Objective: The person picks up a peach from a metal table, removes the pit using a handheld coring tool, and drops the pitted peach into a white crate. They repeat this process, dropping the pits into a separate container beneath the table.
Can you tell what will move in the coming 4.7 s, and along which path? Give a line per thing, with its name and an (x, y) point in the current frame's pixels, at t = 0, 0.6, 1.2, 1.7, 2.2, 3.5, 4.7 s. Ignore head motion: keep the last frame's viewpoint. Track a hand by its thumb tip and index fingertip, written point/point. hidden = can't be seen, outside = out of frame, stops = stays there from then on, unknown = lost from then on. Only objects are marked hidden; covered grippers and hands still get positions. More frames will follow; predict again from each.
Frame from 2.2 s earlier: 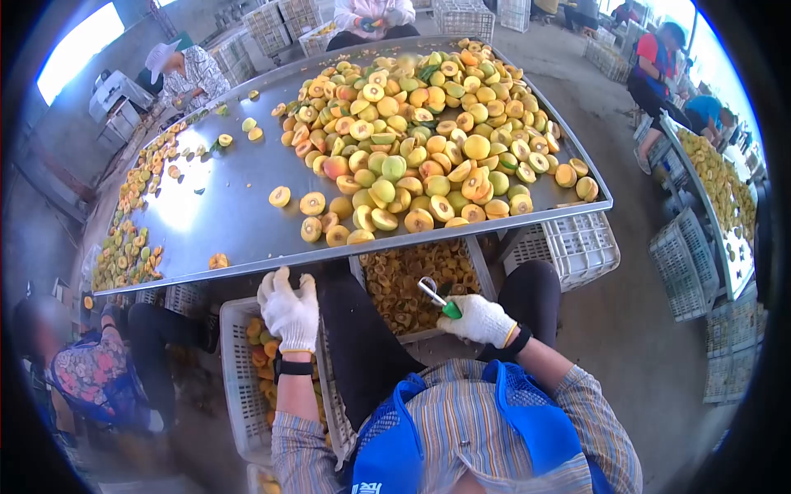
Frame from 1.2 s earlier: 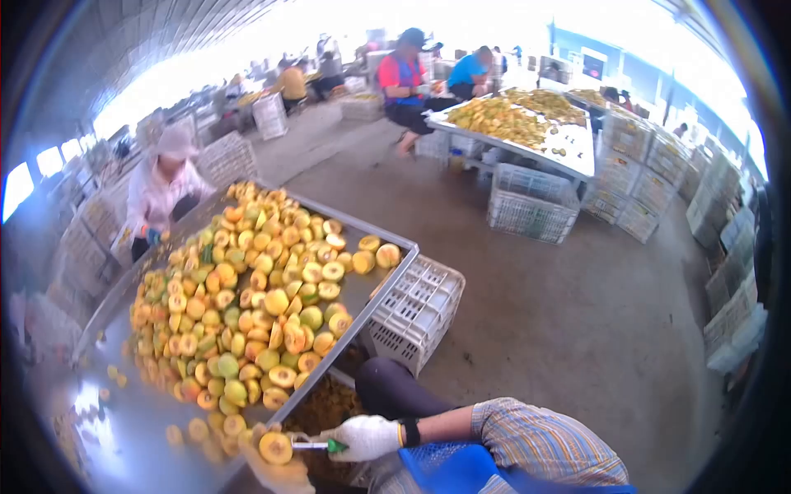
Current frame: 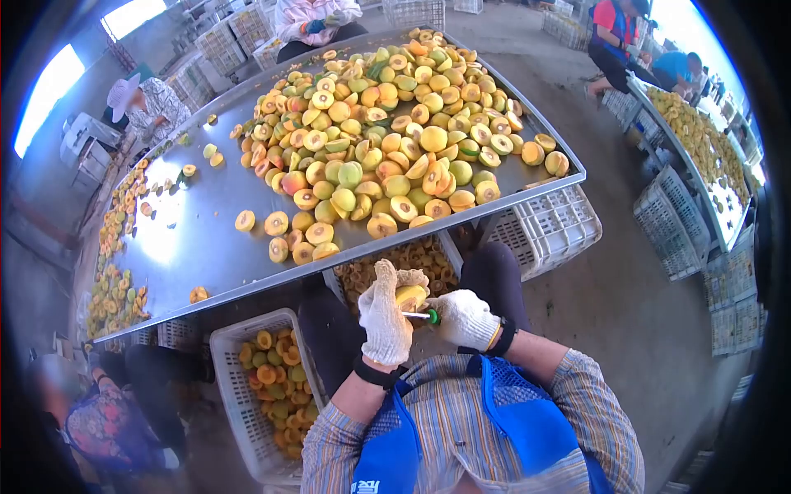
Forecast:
green-handled coring tool: (423, 316) (414, 312) (415, 294) (419, 287) (426, 296) (406, 317) (410, 316)
yellow peach half: (409, 298) (358, 292) hidden hidden hidden hidden hidden
yellow peach half: (382, 225) (382, 225) (382, 225) (336, 250) (400, 281) (380, 294) hidden
left hand: (373, 266)/(410, 277) (323, 260)/(355, 271) (401, 222)/(382, 209) (332, 229)/(351, 227) (367, 264)/(397, 253) (380, 263)/(408, 281) (369, 237)/(357, 219)
right hand: (428, 325)/(430, 321) (412, 355)/(406, 354) (424, 313)/(420, 299) (421, 307)/(424, 295) (427, 312)/(427, 282) (421, 340)/(423, 338) (424, 327)/(419, 313)

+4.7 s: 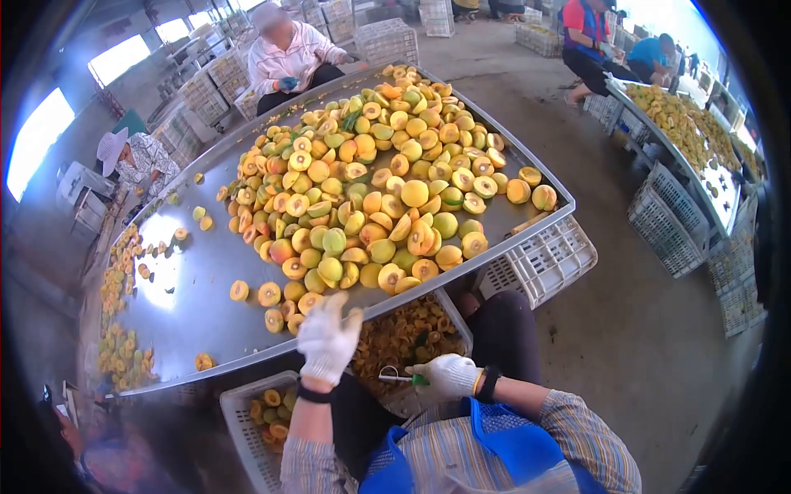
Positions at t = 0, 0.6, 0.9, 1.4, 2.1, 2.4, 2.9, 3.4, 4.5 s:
green-handled coring tool: (407, 378) (407, 369) (410, 362) (433, 356) (427, 360) (409, 364) (413, 378) (408, 380) (408, 364)
yellow peach half: hidden (365, 282) (359, 331) (396, 339) (409, 354) (402, 356) (410, 373) (410, 375) hidden
left hand: (356, 313)/(342, 297) (367, 289)/(358, 260) (350, 315)/(358, 307) (364, 325)/(387, 312) (375, 335)/(406, 329) (372, 321)/(399, 334) (392, 338)/(414, 367) (394, 343)/(408, 365) (371, 305)/(362, 292)
right hand: (420, 388)/(415, 372) (423, 383)/(413, 364) (421, 382)/(421, 368) (427, 372)/(429, 345) (433, 371)/(432, 362) (428, 375)/(426, 369) (421, 409)/(422, 402) (413, 406)/(423, 391) (425, 371)/(424, 362)

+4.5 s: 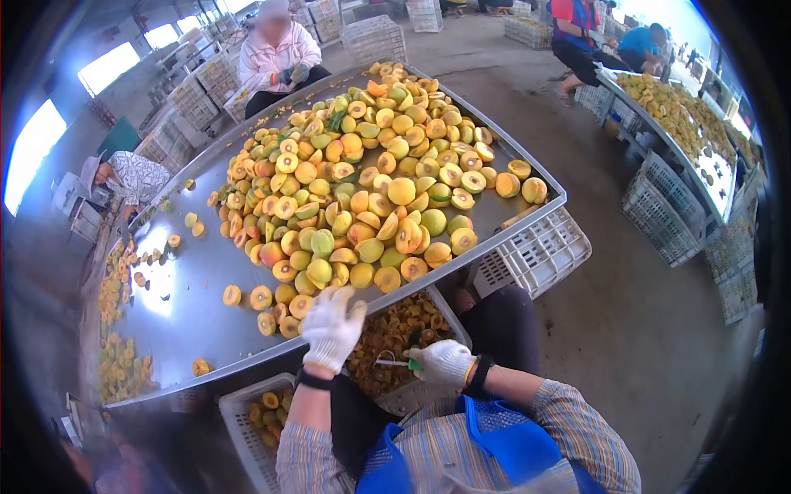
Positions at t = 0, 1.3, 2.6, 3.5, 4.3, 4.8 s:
green-handled coring tool: (400, 363) (399, 377) (411, 364) (413, 358) (409, 353) (413, 351)
yellow peach half: hidden (336, 343) (385, 354) hidden hidden hidden
yellow peach half: hidden hidden hidden hidden (353, 284) (360, 335)
left hand: (359, 305)/(350, 293) (327, 339)/(330, 317) (349, 327)/(389, 332) (289, 371)/(286, 375) (362, 276)/(355, 266) (320, 322)/(353, 314)
right hand: (417, 369)/(417, 361) (415, 392)/(410, 378) (420, 381)/(414, 369) (417, 384)/(416, 372) (415, 375)/(417, 364) (412, 372)/(409, 339)

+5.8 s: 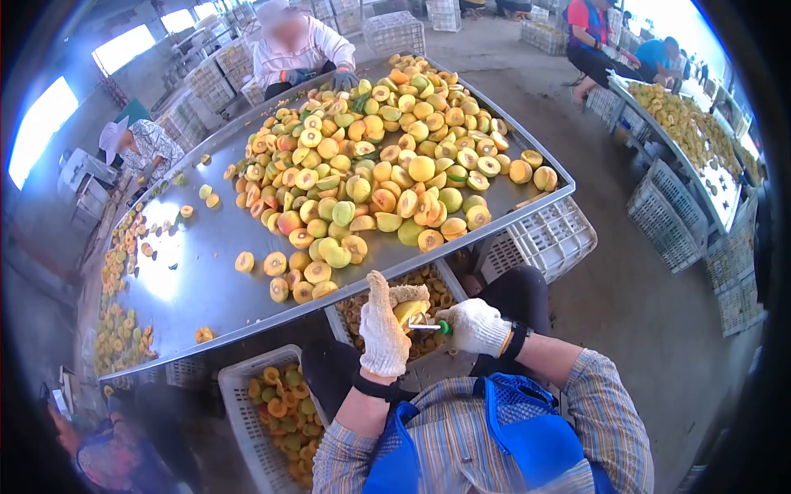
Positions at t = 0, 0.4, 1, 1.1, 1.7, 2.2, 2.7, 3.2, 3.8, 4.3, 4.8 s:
green-handled coring tool: (433, 326) (426, 327) (425, 345) (418, 350) (417, 326) (420, 332) (421, 336) (412, 326) (428, 328) (429, 346) (427, 353)
yellow peach half: hidden hidden hidden hidden hidden hidden (369, 228) (365, 308) (408, 318) (419, 321) (423, 341)
left hand: (365, 276)/(415, 292) (363, 276)/(410, 292) (392, 276)/(416, 317) (368, 275)/(403, 308) (312, 297)/(296, 288) (415, 243)/(429, 228) (375, 250)/(370, 235) (317, 298)/(358, 283) (372, 300)/(401, 294) (395, 300)/(419, 299) (411, 307)/(429, 319)
right hand: (439, 338)/(444, 335) (428, 343)/(431, 340) (426, 376)/(422, 371) (416, 387)/(408, 381) (431, 336)/(430, 327) (439, 344)/(438, 339) (434, 351)/(434, 344) (412, 345)/(406, 316) (437, 335)/(435, 329) (426, 375)/(433, 372) (434, 386)/(429, 383)

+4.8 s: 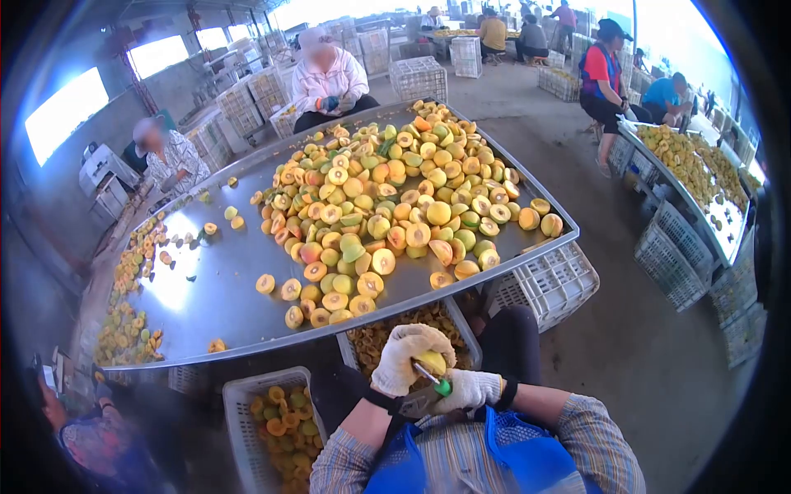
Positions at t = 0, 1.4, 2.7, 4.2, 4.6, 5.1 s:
green-handled coring tool: (433, 378) (437, 334) hidden (430, 349) (454, 339) (432, 360)
yellow peach half: hidden hidden hidden hidden (382, 344) (404, 342)
left hand: (422, 332)/(437, 344) (397, 303)/(397, 292) (450, 231)/(431, 220) (301, 350)/(318, 338) (365, 323)/(383, 312) (372, 327)/(399, 320)
right hand: (437, 408)/(432, 406) (435, 357)/(435, 354) (423, 374)/(418, 366) (438, 365)/(439, 352) (459, 360)/(461, 355) (434, 373)/(436, 342)

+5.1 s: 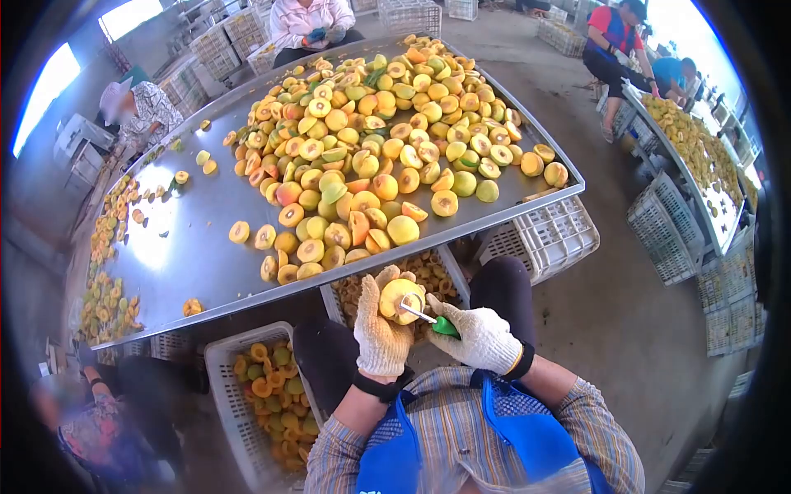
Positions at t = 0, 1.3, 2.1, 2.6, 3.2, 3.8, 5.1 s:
green-handled coring tool: (431, 320) (433, 336) (420, 319) (422, 323) (432, 309) (416, 321) (423, 341)
yellow peach half: (400, 300) (426, 314) (313, 331) hidden hidden hidden hidden
large yellow peach half: (403, 230) (403, 230) (403, 230) (408, 226) (363, 228) (390, 309) (413, 325)
left hand: (362, 283)/(393, 273) (397, 276)/(426, 299) (271, 311)/(301, 314) (420, 236)/(398, 216) (346, 219)/(365, 210) (347, 289)/(393, 280) (399, 279)/(418, 310)
right hand: (434, 337)/(435, 298) (438, 356)/(429, 346) (431, 339)/(434, 331) (435, 337)/(435, 329) (438, 331)/(438, 319) (428, 332)/(421, 305) (423, 364)/(430, 357)

